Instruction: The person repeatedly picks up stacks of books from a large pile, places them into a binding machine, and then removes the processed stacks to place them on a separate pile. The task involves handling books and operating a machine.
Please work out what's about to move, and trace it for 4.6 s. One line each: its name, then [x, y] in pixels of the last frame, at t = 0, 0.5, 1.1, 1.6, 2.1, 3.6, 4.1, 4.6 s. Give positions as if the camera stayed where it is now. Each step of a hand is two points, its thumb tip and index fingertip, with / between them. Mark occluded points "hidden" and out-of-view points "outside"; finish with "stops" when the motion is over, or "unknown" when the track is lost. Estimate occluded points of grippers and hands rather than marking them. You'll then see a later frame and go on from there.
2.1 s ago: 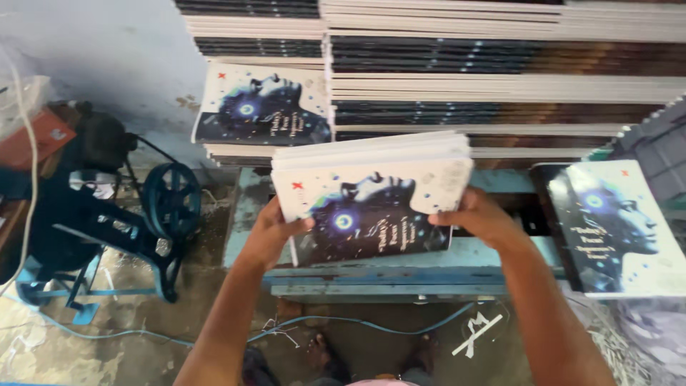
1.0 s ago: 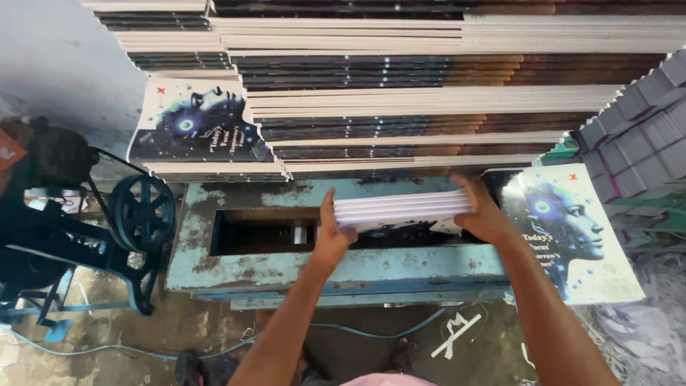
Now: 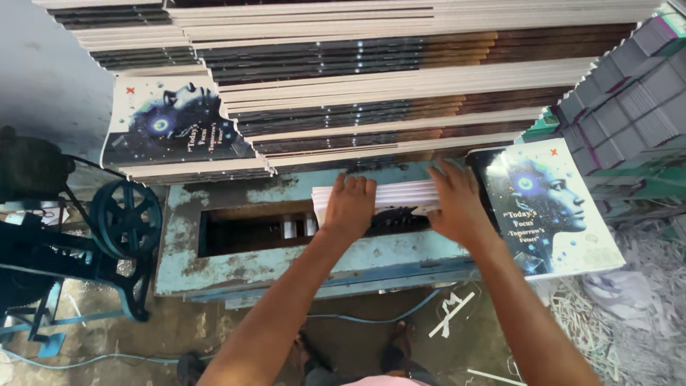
thin bunch of face-cover notebooks: [174, 120] [174, 120] [174, 120] [174, 120] [174, 120] [174, 120] [174, 132] [141, 135]
left hand: [373, 209]/[369, 186] [373, 210]/[368, 187] [370, 209]/[367, 187] [373, 208]/[367, 188] [369, 208]/[369, 187] [245, 178]/[233, 160] [226, 161]/[219, 134] [167, 150]/[166, 134]
right hand: [437, 208]/[436, 173] [405, 308]/[405, 301] [397, 290]/[386, 291] [397, 287]/[390, 283] [372, 309]/[362, 310] [388, 223]/[391, 192] [390, 234]/[383, 180] [378, 247]/[379, 176]

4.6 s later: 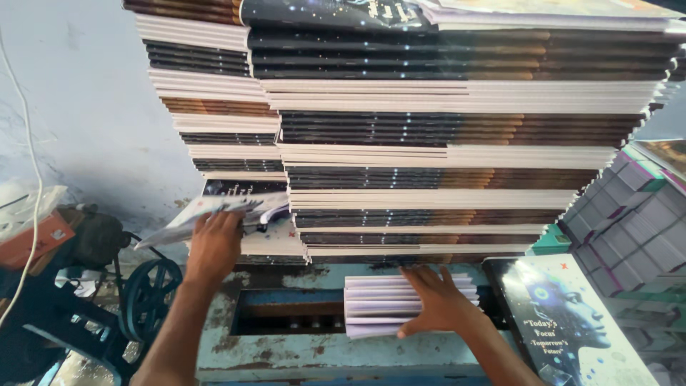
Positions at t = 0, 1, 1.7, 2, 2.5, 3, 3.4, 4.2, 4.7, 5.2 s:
thick stack of face-cover notebooks: [405, 305] [435, 312] [435, 312] [426, 295] [418, 290] [414, 286] [406, 284] [409, 288] [412, 295] [410, 298]
thin bunch of face-cover notebooks: [220, 214] [361, 191] outside outside outside outside [543, 20] hidden hidden hidden
left hand: [238, 228]/[239, 216] [309, 133]/[321, 129] [478, 145]/[466, 139] [435, 343]/[429, 269] [398, 318]/[403, 276] [396, 308]/[398, 274] [392, 304]/[394, 279] [396, 304]/[391, 266] [394, 311]/[390, 286] [406, 314]/[400, 277]
right hand: [403, 340]/[406, 270] [383, 273]/[377, 247] outside outside outside outside [425, 278]/[415, 243] [416, 308]/[413, 256] [409, 316]/[415, 286] [404, 315]/[411, 284]

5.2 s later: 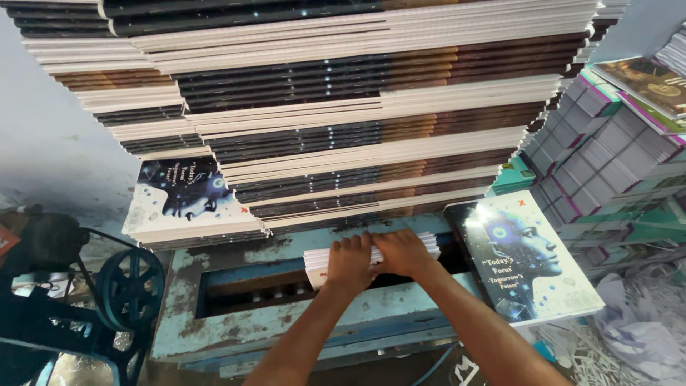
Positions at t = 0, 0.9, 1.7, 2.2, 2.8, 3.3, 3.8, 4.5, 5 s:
thick stack of face-cover notebooks: [372, 258] [373, 260] [374, 261] [374, 259] [374, 260] [375, 259] [366, 244] [404, 255] [502, 257]
left hand: [374, 273]/[363, 238] [365, 271]/[362, 249] [376, 271]/[368, 246] [376, 274]/[367, 242] [376, 272]/[368, 251] [371, 267]/[369, 250] [366, 261]/[356, 235] [404, 249]/[422, 200] [464, 289]/[458, 268]
right hand: [372, 274]/[376, 243] [380, 274]/[388, 249] [380, 275]/[389, 250] [381, 274]/[390, 248] [381, 273]/[390, 249] [385, 274]/[384, 237] [456, 236]/[482, 210] [420, 278]/[438, 241] [552, 279]/[540, 256]

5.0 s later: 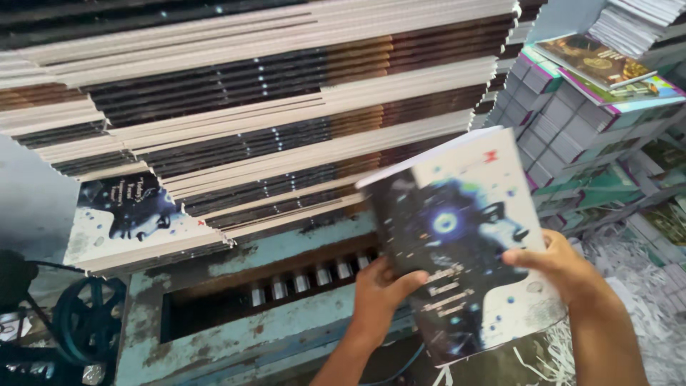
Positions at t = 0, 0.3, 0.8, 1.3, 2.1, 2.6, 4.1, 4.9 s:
thick stack of face-cover notebooks: [463, 242] [503, 239] [501, 236] [492, 231] [454, 230] stops
thin bunch of face-cover notebooks: [133, 218] [133, 218] [133, 218] [133, 218] [133, 218] [127, 213] [115, 231] outside
left hand: [422, 279]/[417, 259] [484, 242]/[472, 240] [468, 241]/[453, 246] [461, 237]/[442, 242] [188, 265]/[198, 259] [85, 258]/[93, 266] [27, 244]/[96, 241] outside
right hand: [507, 259]/[497, 238] [540, 241]/[524, 237] [522, 234]/[520, 234] [510, 231]/[518, 229] [283, 266]/[289, 246] [169, 266]/[144, 237] [160, 247]/[146, 237] outside

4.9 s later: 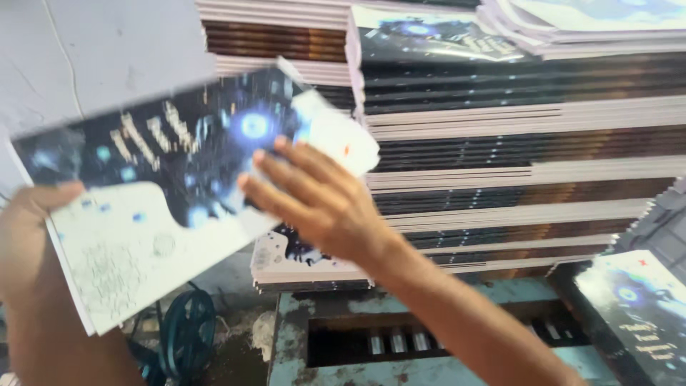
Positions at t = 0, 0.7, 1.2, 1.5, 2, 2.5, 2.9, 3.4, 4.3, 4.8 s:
thin bunch of face-cover notebooks: [193, 188] [560, 9] hidden hidden hidden hidden hidden hidden hidden hidden
thick stack of face-cover notebooks: [305, 257] [305, 257] [305, 257] [305, 257] [305, 257] [284, 231] [281, 231] [266, 238] [244, 303] [324, 328]
left hand: [66, 187]/[101, 193] [259, 200]/[250, 200] [265, 248]/[250, 258] [264, 244]/[250, 252] [264, 244]/[251, 258] [255, 242]/[241, 255] [277, 244]/[280, 254] [265, 258]/[266, 261] [250, 304]/[230, 295] [300, 343]/[285, 302]
right hand: [267, 186]/[241, 178] [652, 21]/[642, 19] [560, 129]/[552, 107] [383, 236]/[368, 214] [295, 282]/[289, 239] [310, 273]/[298, 245] [304, 266]/[290, 237] [297, 286]/[283, 256] [294, 317]/[296, 278] [359, 330]/[349, 287]

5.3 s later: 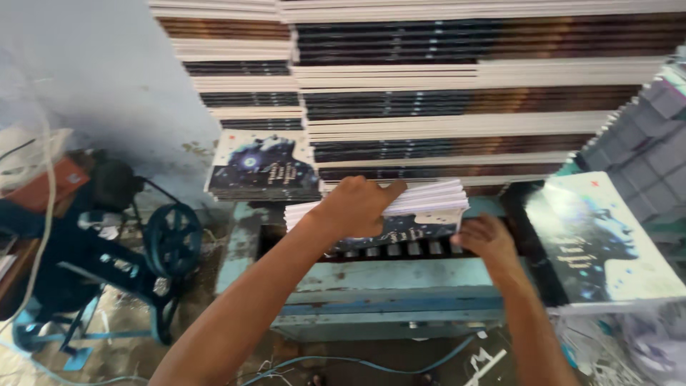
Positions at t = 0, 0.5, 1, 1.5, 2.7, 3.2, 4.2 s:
thick stack of face-cover notebooks: [381, 218] [413, 240] [414, 237] [433, 235] stops
left hand: [373, 218]/[398, 182] [420, 242]/[437, 220] [381, 249]/[351, 203] [394, 242]/[383, 223] [419, 242]/[408, 219] stops
right hand: [453, 242]/[467, 211] [469, 250]/[461, 209] [467, 247]/[467, 206] [486, 239]/[477, 222] [438, 339]/[425, 344] [433, 332]/[415, 334] [418, 321]/[405, 316]

